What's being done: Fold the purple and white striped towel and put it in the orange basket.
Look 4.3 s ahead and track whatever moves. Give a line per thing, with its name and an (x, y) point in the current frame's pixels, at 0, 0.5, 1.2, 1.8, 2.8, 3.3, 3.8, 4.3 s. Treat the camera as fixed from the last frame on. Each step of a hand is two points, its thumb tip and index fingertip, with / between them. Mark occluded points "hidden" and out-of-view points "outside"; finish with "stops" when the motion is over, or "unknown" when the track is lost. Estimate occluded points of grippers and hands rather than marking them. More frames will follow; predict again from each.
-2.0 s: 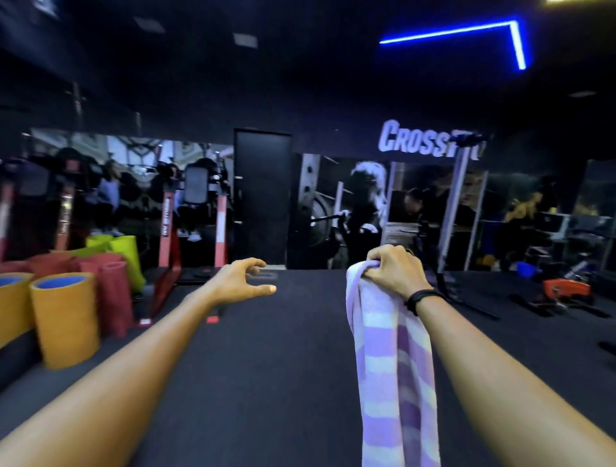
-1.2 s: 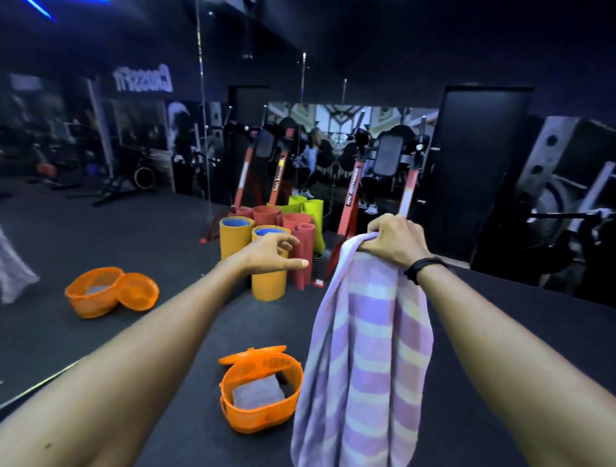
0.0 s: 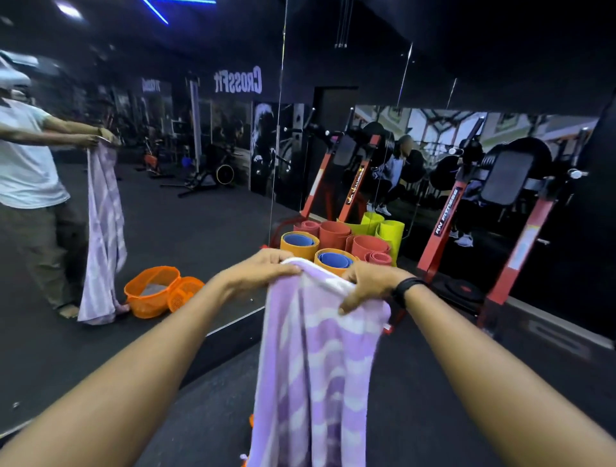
purple and white striped towel: (316, 361) (324, 322) (313, 315) (299, 319) (291, 335) (318, 328) (304, 328) (294, 330)
left hand: (304, 273)/(299, 283) (327, 239)/(331, 239) (310, 208)/(296, 219) (299, 230)/(287, 237) (278, 239)/(278, 248) (324, 260)/(321, 260) (288, 267)/(289, 274) (290, 249)/(299, 252)
right hand: (339, 310)/(351, 299) (329, 262)/(330, 254) (329, 263)/(341, 267) (330, 269)/(343, 272) (320, 256)/(324, 251) (317, 258)/(312, 257) (319, 245)/(323, 249) (304, 273)/(310, 262)

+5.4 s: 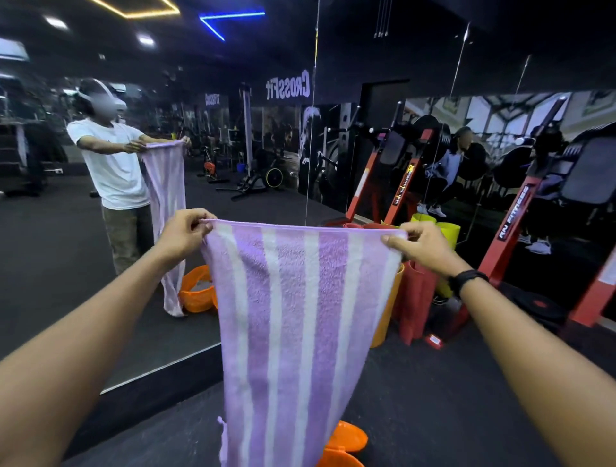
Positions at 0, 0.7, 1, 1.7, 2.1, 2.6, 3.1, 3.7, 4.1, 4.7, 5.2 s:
purple and white striped towel: (294, 332) (308, 325) (308, 302) (344, 331) (359, 363) (359, 330) (368, 332) (359, 328) (354, 343) (346, 341) (344, 320)
left hand: (206, 225)/(216, 228) (219, 204)/(229, 203) (229, 172)/(238, 172) (262, 207)/(265, 209) (290, 252)/(282, 254) (307, 241)/(315, 238) (313, 293)/(315, 288) (311, 263)/(307, 275) (311, 247)/(306, 257) (292, 240)/(293, 242) (284, 216)/(286, 215)
right hand: (382, 240)/(403, 253) (410, 210)/(427, 211) (405, 203)/(432, 210) (441, 227)/(468, 229) (458, 275)/(455, 271) (459, 246)/(436, 246) (436, 287)/(425, 281) (460, 241)/(444, 247) (431, 262)/(414, 258) (422, 250)/(410, 244) (434, 221)/(426, 221)

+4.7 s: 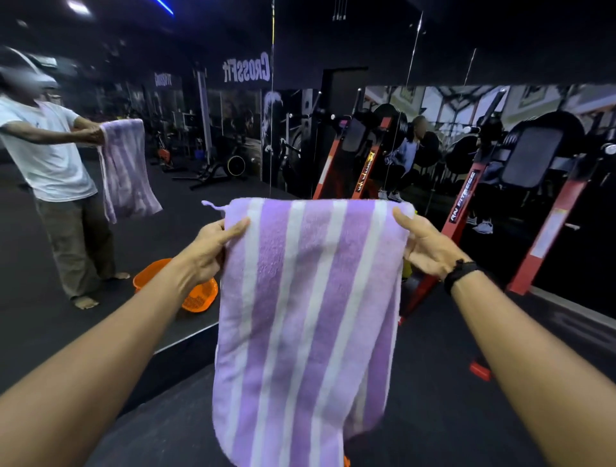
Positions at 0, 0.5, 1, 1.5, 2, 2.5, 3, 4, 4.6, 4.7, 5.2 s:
purple and white striped towel: (310, 323) (306, 306) (307, 301) (300, 326) (304, 340) (315, 270) (311, 306) (321, 333) (308, 298) (307, 279) (311, 269)
left hand: (252, 225)/(254, 227) (242, 201)/(244, 200) (234, 200)/(227, 187) (234, 222)/(227, 208) (238, 258)/(234, 257) (280, 274)/(272, 268) (248, 241)/(239, 239) (272, 253)/(261, 256) (300, 244)/(302, 245) (299, 231)/(305, 230) (234, 189)/(242, 186)
right hand: (380, 230)/(369, 225) (390, 201)/(383, 202) (386, 205)/(383, 197) (393, 226)/(393, 210) (386, 266)/(397, 265) (372, 273)/(364, 260) (378, 235)/(375, 231) (353, 246)/(373, 248) (330, 247)/(343, 227) (338, 252)/(358, 210) (356, 296)/(343, 277)

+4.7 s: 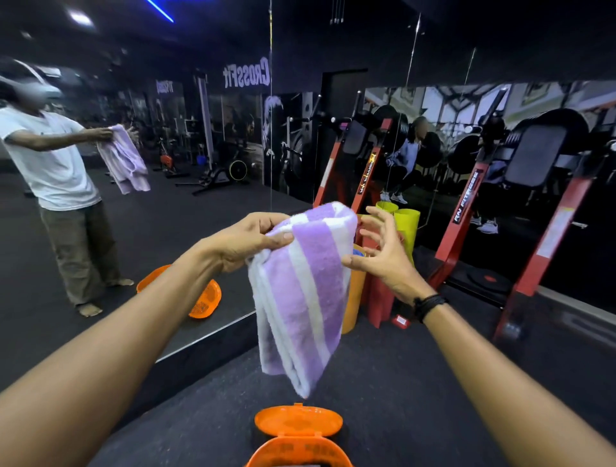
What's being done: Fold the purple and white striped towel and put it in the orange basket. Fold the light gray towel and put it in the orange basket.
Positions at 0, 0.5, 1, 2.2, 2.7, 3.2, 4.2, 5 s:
purple and white striped towel: (303, 294) (308, 283) (322, 283) (364, 422) (288, 457) outside (293, 430) hidden
left hand: (298, 239)/(304, 237) (230, 198)/(239, 194) (216, 245)/(220, 243) (248, 399)/(245, 396) (254, 449)/(254, 446) outside (285, 380)/(275, 357) (254, 210)/(239, 193)
right hand: (338, 260)/(358, 216) (358, 305)/(345, 285) (362, 247)/(350, 233) (355, 400)/(368, 386) (316, 453)/(318, 437) outside (311, 363)/(316, 350) (323, 191)/(331, 177)

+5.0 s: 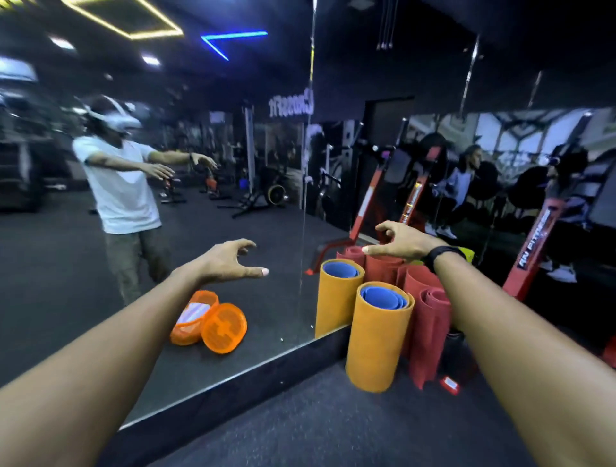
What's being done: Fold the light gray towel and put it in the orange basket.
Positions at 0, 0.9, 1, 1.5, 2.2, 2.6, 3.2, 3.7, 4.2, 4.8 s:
right hand: (363, 250)/(375, 228) outside unknown

